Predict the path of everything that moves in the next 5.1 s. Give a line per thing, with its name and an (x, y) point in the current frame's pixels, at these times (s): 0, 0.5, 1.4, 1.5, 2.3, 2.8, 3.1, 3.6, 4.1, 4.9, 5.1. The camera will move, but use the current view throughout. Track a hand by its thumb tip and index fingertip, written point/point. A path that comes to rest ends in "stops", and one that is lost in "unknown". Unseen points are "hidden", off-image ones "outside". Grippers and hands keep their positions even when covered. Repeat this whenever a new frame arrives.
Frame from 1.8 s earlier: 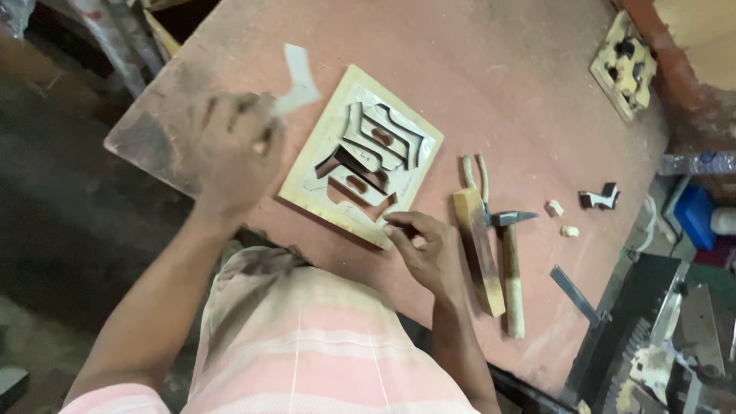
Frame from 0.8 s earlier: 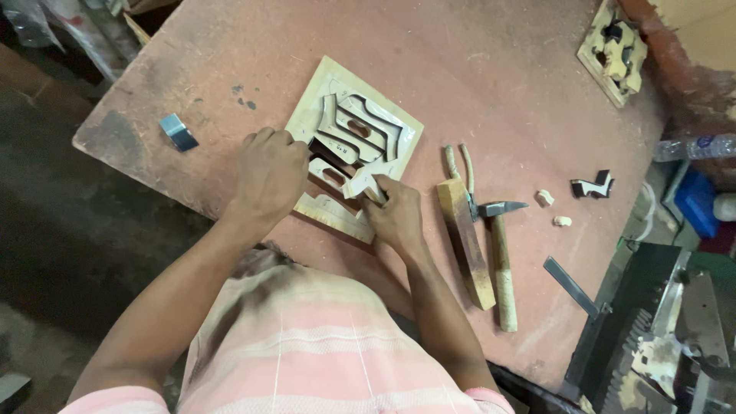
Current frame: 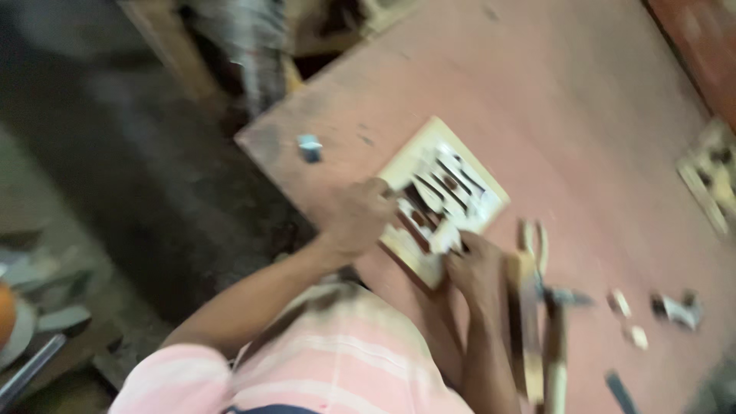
L-shaped plywood insert with rounded end: (444, 237) (463, 215) (454, 212) (452, 209) (416, 205) (401, 204) (400, 201) (403, 199) (399, 197) (404, 200) (406, 199)
left hand: (388, 213)/(390, 207) (401, 214)/(406, 199) (400, 226)/(407, 211) (399, 227)/(407, 211) (389, 232)/(399, 216) (375, 225)/(384, 213) (380, 218)/(380, 211) (381, 218)/(391, 199) (379, 217)/(385, 198) (373, 210)/(381, 199) (377, 209)/(390, 193)
right hand: (452, 249)/(449, 236) (462, 225)/(471, 213) (451, 221)/(462, 205) (449, 222)/(465, 206) (433, 216)/(439, 199) (420, 217)/(422, 200) (414, 218)/(419, 200) (412, 220)/(412, 206) (412, 221)/(413, 206) (421, 223)/(417, 206) (424, 220)/(418, 206)

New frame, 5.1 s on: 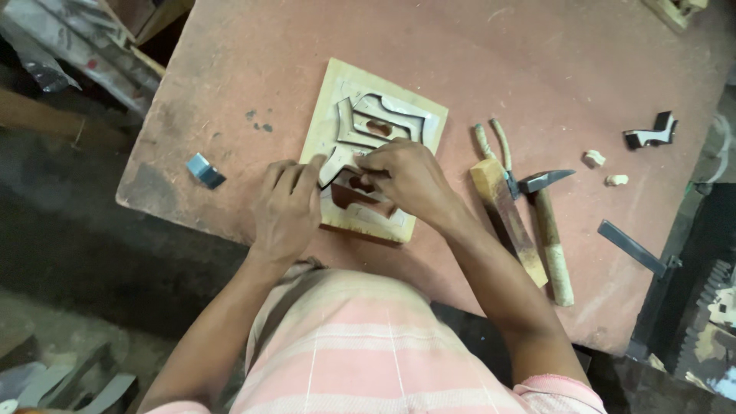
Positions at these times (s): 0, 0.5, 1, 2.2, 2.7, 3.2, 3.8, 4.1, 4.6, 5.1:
L-shaped plywood insert with rounded end: (340, 159) (343, 161) (335, 155) (339, 163) (338, 162) (336, 160) (356, 160) (373, 176) (390, 178) (368, 184)
short curved steel blade: (206, 171) (206, 171) (206, 171) (206, 171) (206, 171) (206, 171) (206, 171) (334, 201) (458, 229) (447, 234)
left hand: (314, 184)/(319, 161) (327, 189)/(326, 170) (318, 182)/(321, 165) (308, 191)/(317, 171) (327, 198)/(325, 164) (315, 204)/(319, 173) (332, 202)/(319, 170) (309, 235)/(315, 205) (360, 203)/(361, 173) (337, 212)/(341, 196)
right hand: (369, 173)/(357, 160) (364, 172)/(357, 162) (362, 169)/(351, 156) (363, 175)/(353, 161) (362, 174)/(352, 158) (356, 179)/(353, 166) (202, 171)/(209, 145) (293, 183)/(283, 145) (460, 227)/(468, 221) (405, 207)/(415, 186)

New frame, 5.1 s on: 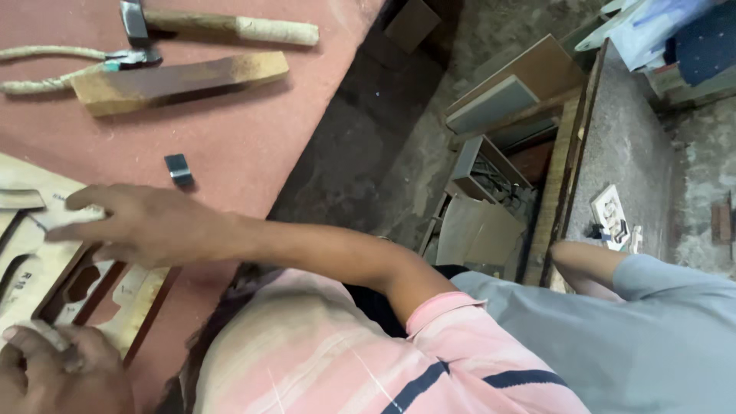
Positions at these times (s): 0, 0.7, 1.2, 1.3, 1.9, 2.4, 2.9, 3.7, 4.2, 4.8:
L-shaped plywood insert with rounded end: (41, 287) (11, 317) (13, 320) (11, 319) (42, 284) (46, 281) (42, 279) (60, 270) (66, 271) (57, 278)
short curved steel blade: (178, 170) (178, 170) (178, 170) (178, 170) (178, 170) (158, 187) (58, 237) (51, 253) (55, 260) (50, 264)
left hand: (73, 341)/(45, 335) (0, 359)/outside (5, 358)/outside (18, 355)/outside (26, 322)/(1, 306) (25, 328)/(0, 305) (27, 320)/(1, 297) (63, 307)/(29, 285) (76, 306)/(51, 283) (73, 303)/(37, 289)
right hand: (101, 245)/(64, 225) (71, 277)/(57, 274) (81, 274)/(57, 277) (80, 274)/(50, 277) (149, 220)/(111, 210) (150, 187)/(129, 180) (71, 234)/(68, 227) (84, 239)/(59, 233) (104, 240)/(65, 241) (96, 261)/(84, 245)

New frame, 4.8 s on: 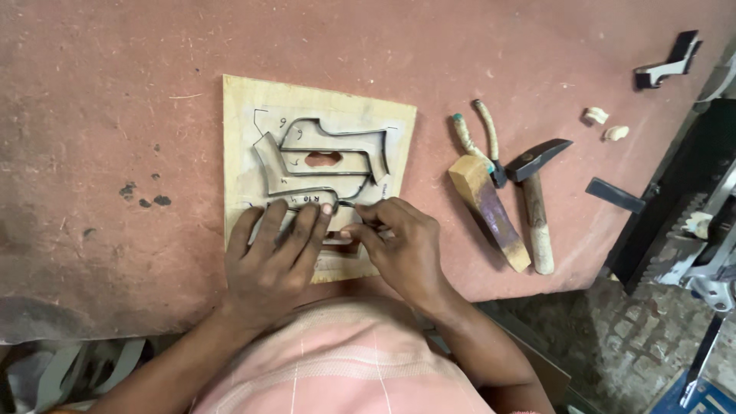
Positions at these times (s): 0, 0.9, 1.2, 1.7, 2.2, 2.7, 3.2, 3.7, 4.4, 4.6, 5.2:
L-shaped plywood insert with rounded end: (339, 219) (320, 215) (323, 216) (310, 211) (314, 207) stops
short curved steel blade: (346, 205) (362, 206) (362, 206) (362, 206) (362, 206) (362, 206) (362, 206) (362, 206) (362, 206) (362, 206) hidden
long wooden block: (490, 213) (571, 247) (485, 259) (458, 268) (398, 234) (422, 257) (461, 295) (449, 313) (494, 352) (488, 324) (469, 295)
left hand: (323, 242)/(321, 207) (284, 267)/(279, 259) (283, 274)/(282, 264) (286, 280)/(283, 262) (286, 282)/(281, 265) (292, 290)/(270, 271) (289, 280)/(282, 275) (290, 279)/(279, 269) (281, 275)/(273, 257) (277, 262)/(277, 258) (278, 259)/(275, 259)
right hand: (352, 226)/(363, 211) (594, 291)/(559, 261) (484, 321)/(481, 299) (394, 335)/(400, 314) (348, 309)/(354, 289) (349, 338)/(361, 323) (370, 347)/(381, 334) (374, 375)/(380, 357) (417, 374)/(430, 352) (417, 350)/(433, 328) (403, 323)/(424, 305)

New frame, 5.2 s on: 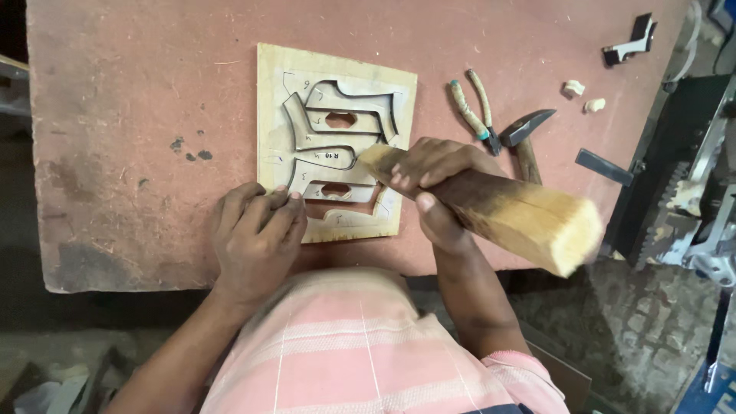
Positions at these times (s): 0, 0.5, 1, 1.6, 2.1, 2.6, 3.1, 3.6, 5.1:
long wooden block: (471, 200) (465, 205) (435, 96) (451, 164) stops
angular plywood insert: (630, 46) (630, 46) (630, 46) (630, 46) (630, 46) (620, 82) (652, 74) (456, 217) (424, 219)
long bent steel blade: hidden hidden hidden hidden (694, 91) (618, 76) (648, 68) (442, 215) (302, 188)
wavy bent steel blade: hidden hidden hidden hidden (694, 104) (625, 93) (656, 81) hidden (415, 227)
left hand: (299, 200)/(296, 198) (296, 210)/(296, 203) (278, 247)/(278, 235) (408, 222)/(422, 208) (407, 220)/(417, 208) (403, 215)/(408, 211) (398, 207)/(409, 190) (309, 217)/(311, 200) (284, 192)/(287, 176)
right hand: (419, 200)/(436, 185) (412, 216)/(420, 206) (406, 151)/(410, 137) outside (705, 146)/(733, 129) (611, 104)/(630, 69) (624, 89)/(636, 72) (442, 251)/(439, 221) (327, 189)/(328, 180)

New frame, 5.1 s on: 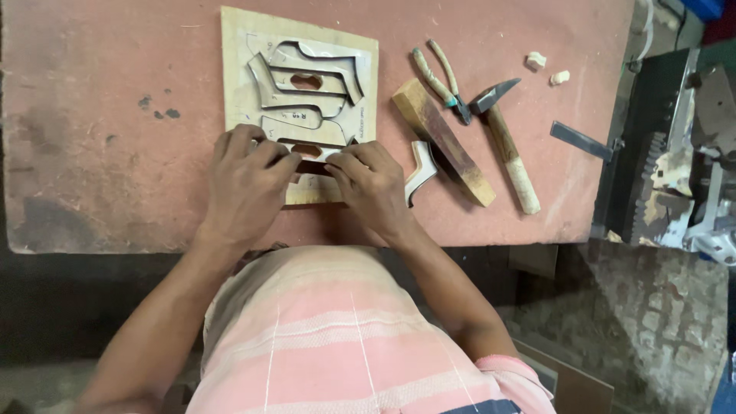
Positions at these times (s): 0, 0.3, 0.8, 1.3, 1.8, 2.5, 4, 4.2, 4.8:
angular plywood insert: (422, 171) (422, 171) (422, 171) (422, 171) (422, 171) (410, 177) (326, 174) (328, 169) (319, 173)
long bent steel blade: (311, 166) (327, 163) (328, 161) (317, 153) (317, 153) (316, 162) stops
wavy bent steel blade: (419, 187) (419, 187) (421, 186) (328, 160) (316, 167) (319, 172) hidden hidden hidden
left hand: (294, 171)/(296, 155) (296, 168)/(300, 151) (297, 167)/(302, 146) (296, 174)/(300, 150) (294, 179)/(299, 161) (288, 171)/(285, 153) (269, 165)/(287, 151) stops
right hand: (333, 165)/(333, 155) (430, 163)/(421, 152) (437, 184)/(436, 174) (349, 170)/(345, 160) (342, 171)/(331, 161) (427, 188)/(411, 172) (341, 182)/(343, 169) (343, 179)/(347, 167) (339, 180)/(338, 164)

